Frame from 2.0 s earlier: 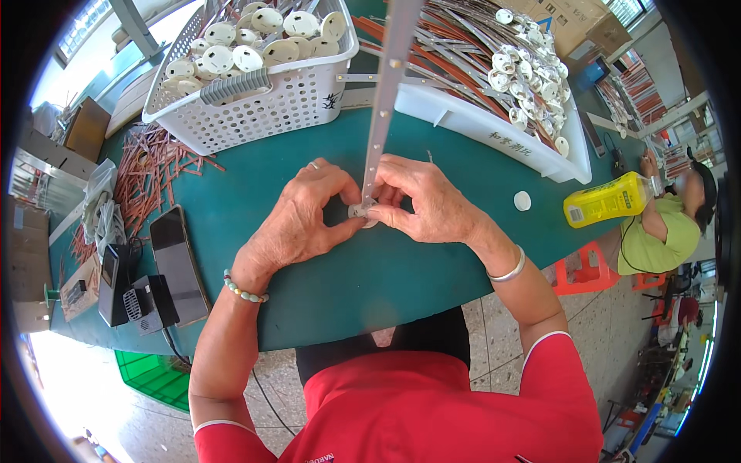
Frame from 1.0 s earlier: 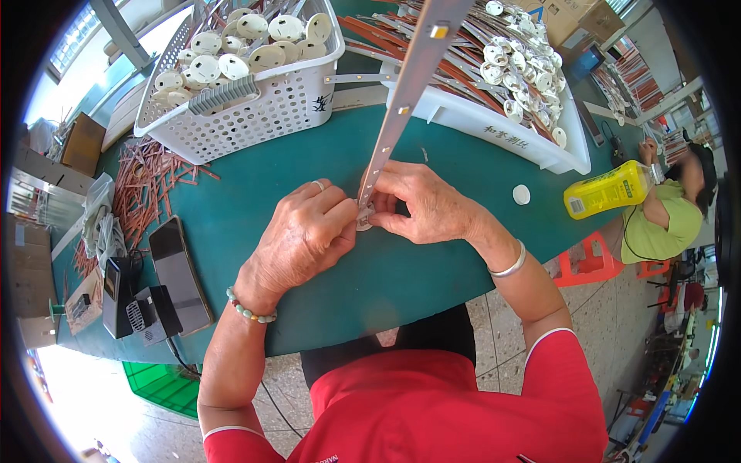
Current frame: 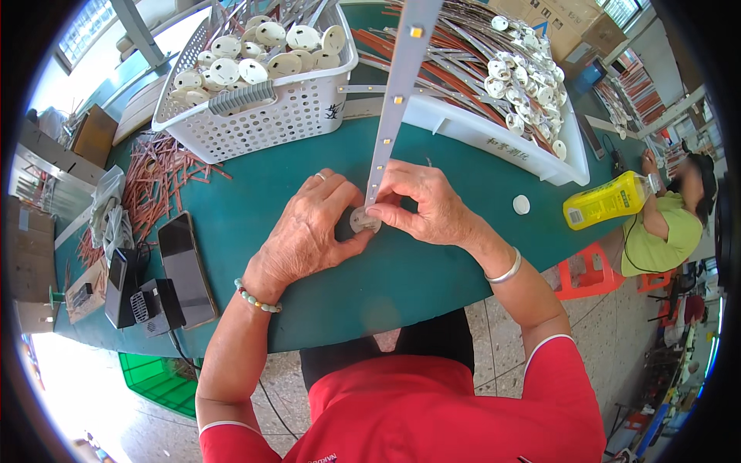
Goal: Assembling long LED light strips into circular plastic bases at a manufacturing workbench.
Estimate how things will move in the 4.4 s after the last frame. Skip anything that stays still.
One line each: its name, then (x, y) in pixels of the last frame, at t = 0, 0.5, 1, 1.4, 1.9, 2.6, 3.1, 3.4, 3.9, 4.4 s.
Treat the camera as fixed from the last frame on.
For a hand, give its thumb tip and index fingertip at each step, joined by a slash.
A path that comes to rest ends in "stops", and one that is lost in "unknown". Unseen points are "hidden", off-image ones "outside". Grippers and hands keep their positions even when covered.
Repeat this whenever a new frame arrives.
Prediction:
LED strip with round white base: (391, 116) (403, 115) (360, 108) (418, 81) (478, 49) (227, 7) hidden hidden hidden (235, 15)
left hand: (362, 227)/(352, 211) (365, 231)/(357, 211) (365, 227)/(356, 206) (372, 227)/(366, 189) (378, 209)/(371, 174) (383, 200)/(379, 175) (381, 197)/(379, 179) (380, 197)/(379, 179) (380, 195)/(380, 178) (370, 193)/(372, 179)
right hand: (369, 214)/(378, 201) (360, 211)/(378, 202) (357, 207)/(373, 200) (377, 166)/(384, 171) (414, 89)/(407, 97) (243, 13)/(259, 16) (208, 47)/(228, 48) (229, 4)/(249, 3) (229, 23)/(236, 3) outside

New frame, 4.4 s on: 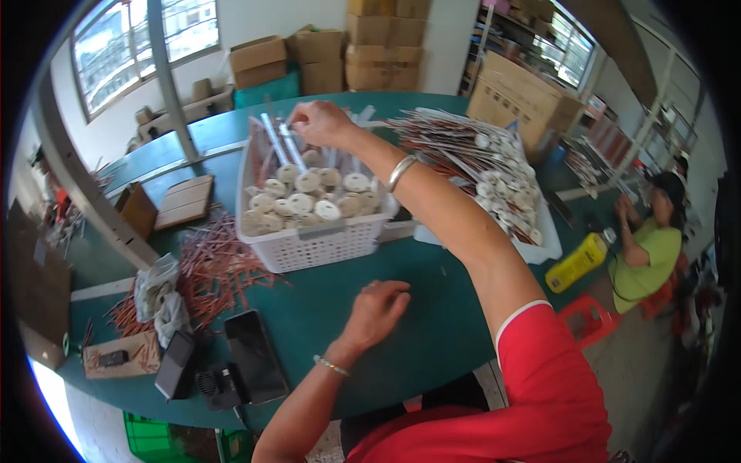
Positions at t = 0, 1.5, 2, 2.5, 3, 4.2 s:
LED strip with round white base: hidden (468, 183) (456, 234) (426, 245) (419, 243) (439, 246)
left hand: (403, 297)/(403, 287) (388, 300)/(394, 297) (390, 299)/(396, 293) (379, 310)/(396, 296) (388, 326)/(395, 308) (395, 330)/(393, 313)
right hand: (297, 126)/(298, 124) (477, 196)/(485, 198) (448, 259)/(451, 265) (404, 314)/(405, 315) (398, 301)/(398, 298) (399, 307)/(405, 308)

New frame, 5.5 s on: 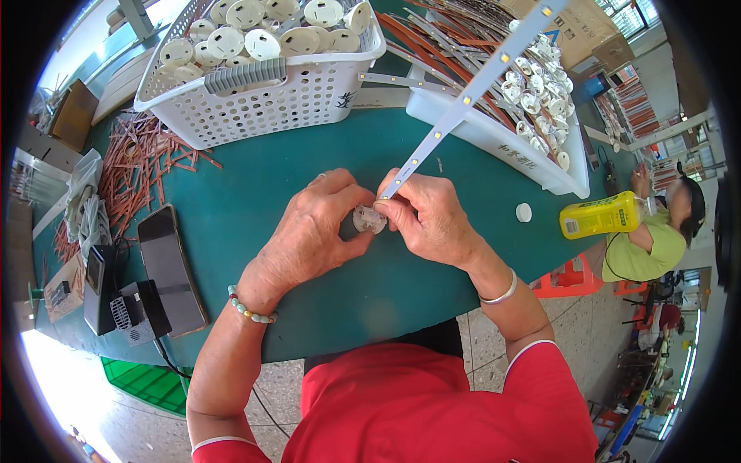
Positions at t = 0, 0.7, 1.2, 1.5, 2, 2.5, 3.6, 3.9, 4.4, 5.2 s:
LED strip with round white base: (452, 118) (440, 109) (443, 102) (441, 105) (448, 109) (441, 104) (458, 109) (455, 110) (462, 109) (440, 98)
left hand: (366, 231)/(368, 207) (366, 193)/(369, 182) (385, 194)/(379, 182) (383, 194)/(380, 182) (379, 202)/(379, 189) (378, 200)/(378, 185) (364, 211)/(366, 201) (362, 210)/(363, 204) (363, 211)/(362, 205) (370, 221)/(375, 197)
right hand: (379, 200)/(385, 203) (377, 202)/(380, 199) (378, 202)/(372, 186) (379, 201)/(370, 187) (379, 205)/(364, 186) (381, 204)/(365, 185) (376, 206)/(384, 207) (374, 203)/(384, 205) (374, 202)/(383, 205) (378, 192)/(385, 189)

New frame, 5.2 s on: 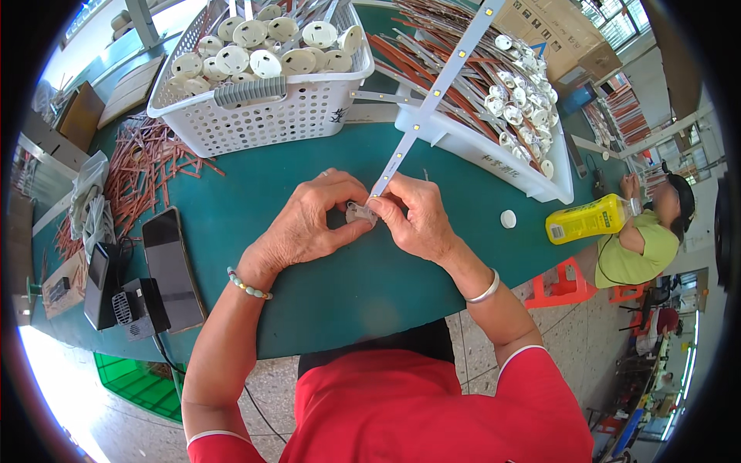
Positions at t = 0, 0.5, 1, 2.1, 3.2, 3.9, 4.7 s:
LED strip with round white base: (425, 112) (407, 115) (442, 100) outside hidden hidden hidden
left hand: (361, 226)/(366, 204) (362, 231)/(360, 208) (360, 223)/(352, 198) (337, 171)/(342, 174) (325, 177)/(330, 179) (323, 188)/(328, 187) (327, 180)/(332, 181)
right hand: (369, 199)/(375, 197) (369, 219)/(378, 211) (371, 203)/(374, 199) (209, 6)/(215, 15) (512, 43)/(511, 47) (488, 37)/(487, 26) (483, 38)/(480, 33)

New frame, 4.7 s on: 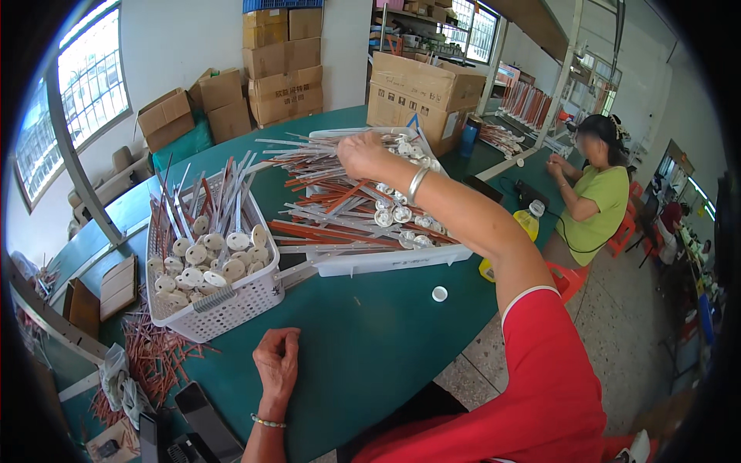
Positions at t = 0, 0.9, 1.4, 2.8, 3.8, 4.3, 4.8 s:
LED strip with round white base: hidden (335, 183) (330, 169) (334, 251) (323, 256) (326, 254) (317, 255)
left hand: (291, 333)/(295, 332) (290, 332)/(293, 331) (291, 330)/(295, 329) (325, 348)/(315, 335) stops
right hand: (355, 160)/(352, 156) (378, 191)/(378, 192) (366, 193)/(369, 188) (315, 320)/(319, 320) (316, 325)/(319, 324) stops

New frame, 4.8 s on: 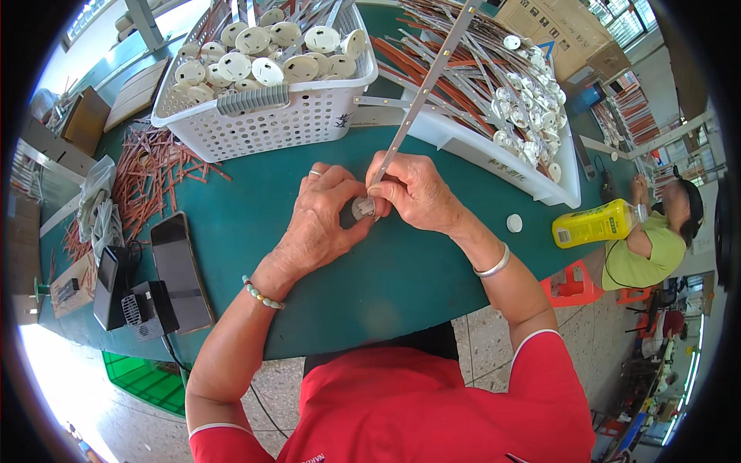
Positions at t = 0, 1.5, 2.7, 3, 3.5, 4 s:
LED strip with round white base: (417, 104) (412, 113) (370, 110) (361, 108) (366, 107) (358, 104)
left hand: (367, 218)/(364, 200) (357, 204)/(353, 200) stops
right hand: (371, 185)/(377, 192) (368, 185)/(376, 192) (362, 201)/(369, 194) (362, 197)/(366, 191) (369, 192)/(384, 182) (366, 188)/(379, 183)

